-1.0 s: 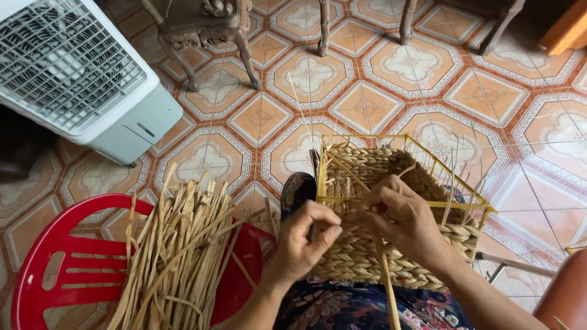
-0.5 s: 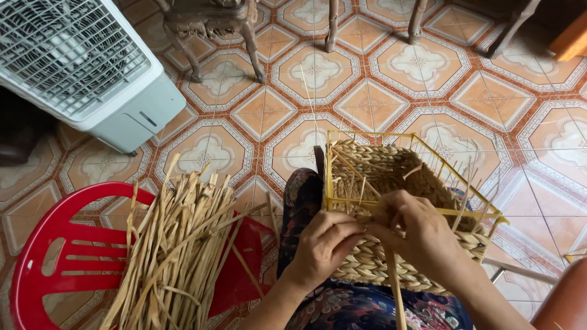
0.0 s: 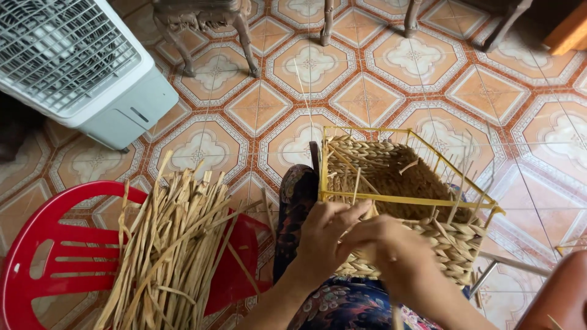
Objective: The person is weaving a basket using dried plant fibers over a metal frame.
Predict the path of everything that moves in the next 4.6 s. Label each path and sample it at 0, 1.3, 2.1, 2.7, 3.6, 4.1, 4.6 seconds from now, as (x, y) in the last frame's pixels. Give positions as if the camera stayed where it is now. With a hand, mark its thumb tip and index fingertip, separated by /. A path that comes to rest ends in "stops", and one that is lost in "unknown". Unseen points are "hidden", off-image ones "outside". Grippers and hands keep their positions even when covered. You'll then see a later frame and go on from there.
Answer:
woven basket on yellow metal frame: (402, 206) (401, 207) (402, 206) (398, 205) (391, 200) (396, 204) (375, 202)
long wide dried fiber strand: (397, 316) (273, 160) (243, 226) (250, 235) (301, 295) (309, 269) (310, 267)
short pale dried fiber strand: hidden (336, 266) (336, 266) (333, 243) (328, 212) (327, 205) (312, 200)
left hand: (366, 233)/(364, 207) (322, 213)/(345, 206) (321, 223)/(312, 204) (337, 226)/(342, 212) (344, 236)/(346, 230) (314, 203)/(308, 196) (162, 209)/(157, 200)
right hand: (363, 249)/(356, 240) (360, 205)/(359, 194) (356, 214)/(356, 207) (362, 227)/(358, 207) (344, 205)/(338, 195) (346, 202)/(350, 197) (403, 211)/(400, 204)

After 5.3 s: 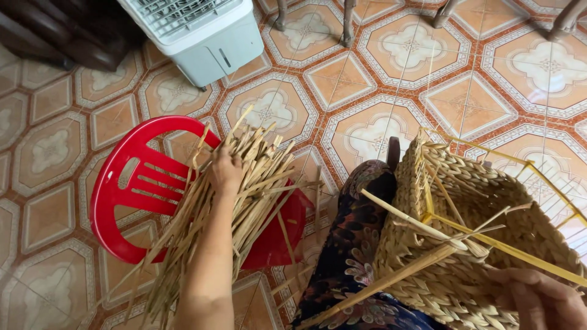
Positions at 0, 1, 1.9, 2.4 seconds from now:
woven basket on yellow metal frame: (477, 240) (512, 259) (531, 277) (536, 280)
long wide dried fiber strand: (385, 281) (385, 281) (385, 281) (387, 300)
short pale dried fiber strand: (404, 216) (404, 216) (429, 245) (401, 195)
thin dried fiber strand: hidden hidden (307, 219) (318, 228)
right hand: (523, 281)/(513, 279) (506, 278)/(505, 263) (467, 285)/(477, 278) (463, 260)/(469, 252)

